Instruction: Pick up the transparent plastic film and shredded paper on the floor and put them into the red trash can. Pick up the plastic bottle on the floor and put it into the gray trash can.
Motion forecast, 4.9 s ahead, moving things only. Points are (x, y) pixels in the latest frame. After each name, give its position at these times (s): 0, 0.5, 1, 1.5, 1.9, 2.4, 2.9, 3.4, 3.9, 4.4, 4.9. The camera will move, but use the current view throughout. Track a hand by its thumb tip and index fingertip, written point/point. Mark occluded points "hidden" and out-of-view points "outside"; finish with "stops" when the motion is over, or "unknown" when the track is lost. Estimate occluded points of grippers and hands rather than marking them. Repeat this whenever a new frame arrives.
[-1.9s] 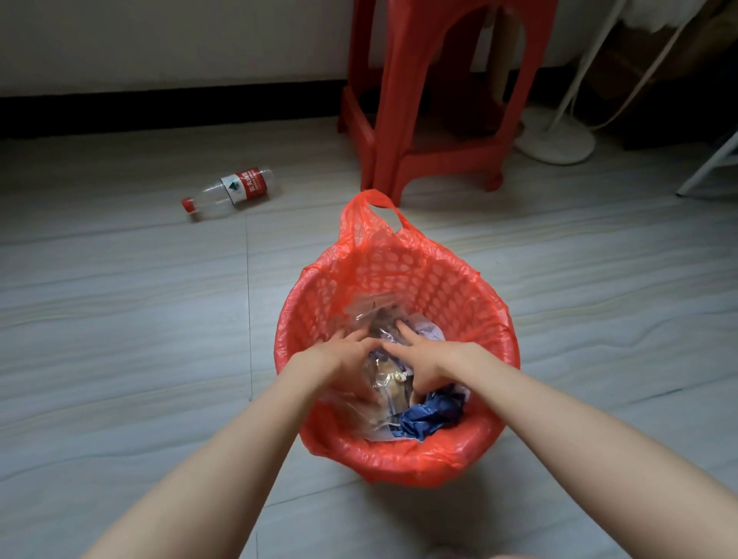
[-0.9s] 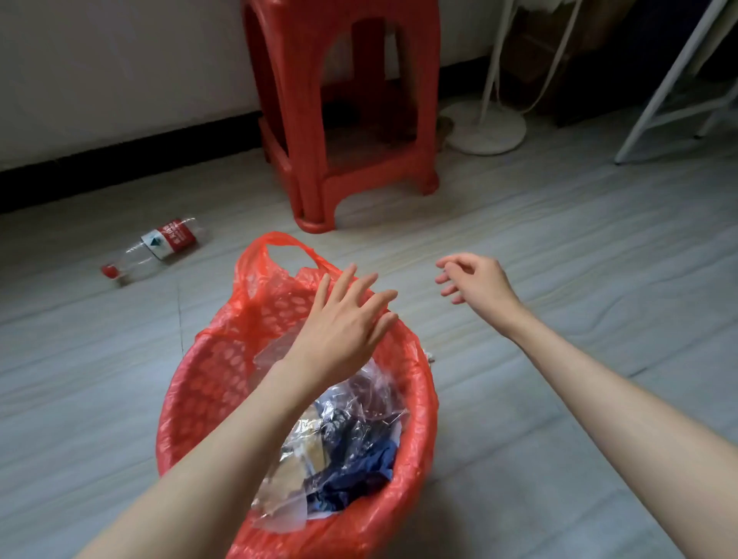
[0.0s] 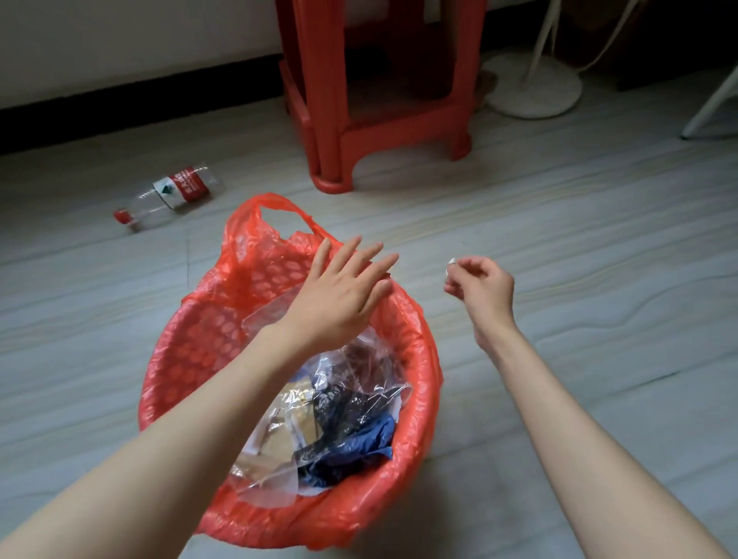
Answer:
red-label plastic bottle: (168, 195) (168, 195) (168, 195) (168, 195) (168, 195) (169, 205) (56, 299) outside outside outside outside
left hand: (389, 285)/(396, 249) (195, 271)/(189, 229) (82, 356)/(77, 325) (128, 347)/(126, 320) (140, 238)/(118, 207) (147, 240)/(134, 226) outside outside outside unknown
right hand: (448, 268)/(453, 267) (299, 300)/(301, 295) (101, 313)/(118, 286) (170, 350)/(176, 284) (176, 345)/(180, 280) (180, 342)/(181, 276) (177, 340)/(183, 284) (19, 408)/(29, 392) outside unknown

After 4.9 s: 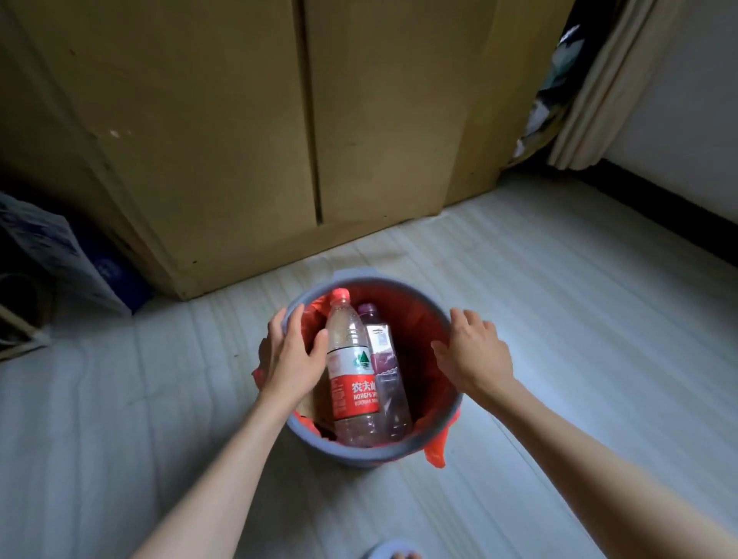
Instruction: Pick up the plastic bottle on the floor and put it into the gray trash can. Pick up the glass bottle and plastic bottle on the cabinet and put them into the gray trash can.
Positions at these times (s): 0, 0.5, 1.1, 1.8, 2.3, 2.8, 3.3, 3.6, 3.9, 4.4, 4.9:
gray trash can with red liner: (367, 369) (439, 338) (500, 280) stops
green glass bottle: hidden hidden hidden outside outside outside outside outside outside outside (588, 175)
dark green labeled glass bottle: hidden hidden hidden outside outside outside outside outside outside outside (517, 108)
left hand: (321, 329)/(300, 303) (370, 303)/(366, 289) (516, 237)/(501, 211) outside outside outside outside outside outside outside (537, 34)/(521, 46)
right hand: (436, 338)/(452, 324) (529, 325)/(530, 338) (641, 256)/(641, 237) outside outside outside outside outside outside outside (612, 76)/(616, 91)

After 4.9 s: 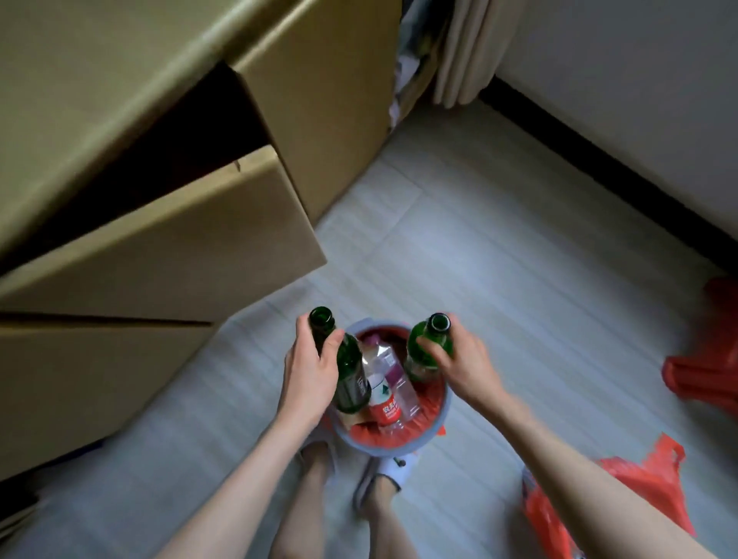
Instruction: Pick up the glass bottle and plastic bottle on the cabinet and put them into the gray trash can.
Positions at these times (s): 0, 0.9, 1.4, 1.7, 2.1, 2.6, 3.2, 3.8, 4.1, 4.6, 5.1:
green glass bottle: (427, 348) (410, 367) (403, 351) (398, 373) (409, 366) stops
dark green labeled glass bottle: (344, 364) (356, 394) (352, 383) (352, 385) (349, 384) (358, 392) (355, 390) (344, 407) stops
left hand: (337, 326)/(326, 318) (354, 366)/(339, 359) (351, 357)/(340, 350) (349, 360)/(337, 350) (348, 346)/(338, 346) (353, 357)/(340, 358) (349, 359)/(322, 357) (216, 319)/(237, 304) outside unknown
right hand: (419, 335)/(428, 327) (401, 369)/(407, 349) (397, 360)/(402, 339) (396, 392)/(390, 371) (401, 357)/(417, 349) (405, 378)/(417, 373) (386, 384)/(390, 379) (258, 242)/(261, 259) outside unknown

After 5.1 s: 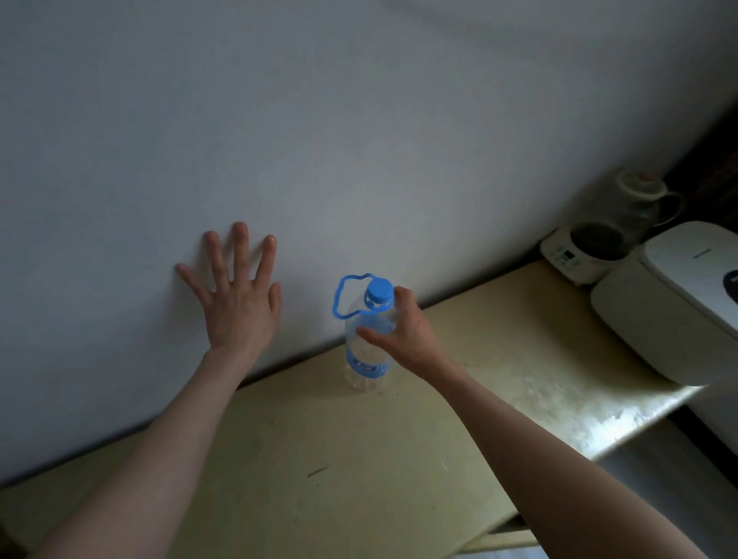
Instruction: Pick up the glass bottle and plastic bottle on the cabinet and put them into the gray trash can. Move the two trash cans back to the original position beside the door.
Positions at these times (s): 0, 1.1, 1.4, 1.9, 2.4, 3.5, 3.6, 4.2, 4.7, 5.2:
large blue-label plastic bottle: (372, 338) outside outside outside outside stops
left hand: (272, 296)/(265, 244) outside outside outside outside outside outside outside outside outside
right hand: (358, 329)/(385, 293) outside outside outside outside outside outside outside outside unknown

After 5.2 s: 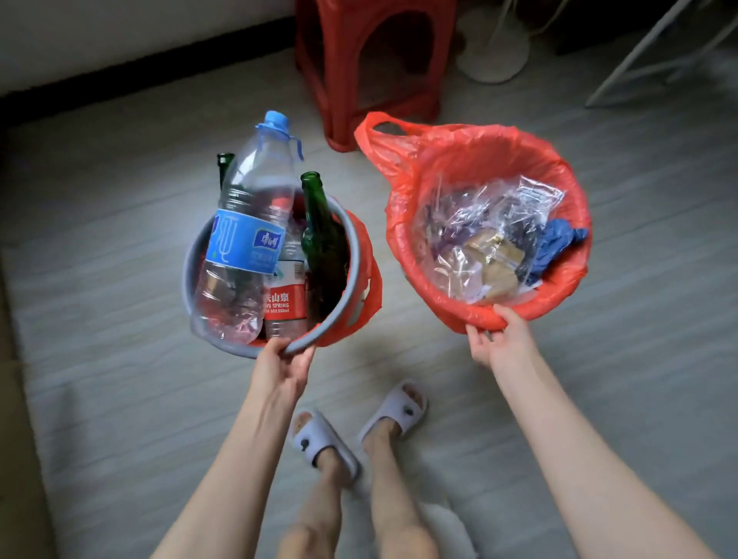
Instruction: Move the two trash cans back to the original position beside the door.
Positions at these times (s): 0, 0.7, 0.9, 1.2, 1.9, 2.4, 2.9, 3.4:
trash basket with red bag: (489, 226) outside outside outside outside outside outside outside
gray trash can with red liner: (280, 272) (641, 158) outside outside outside outside outside outside
left hand: (301, 342)/(299, 329) (634, 216)/(655, 216) outside outside outside outside outside outside
right hand: (485, 302)/(483, 304) outside outside outside outside unknown

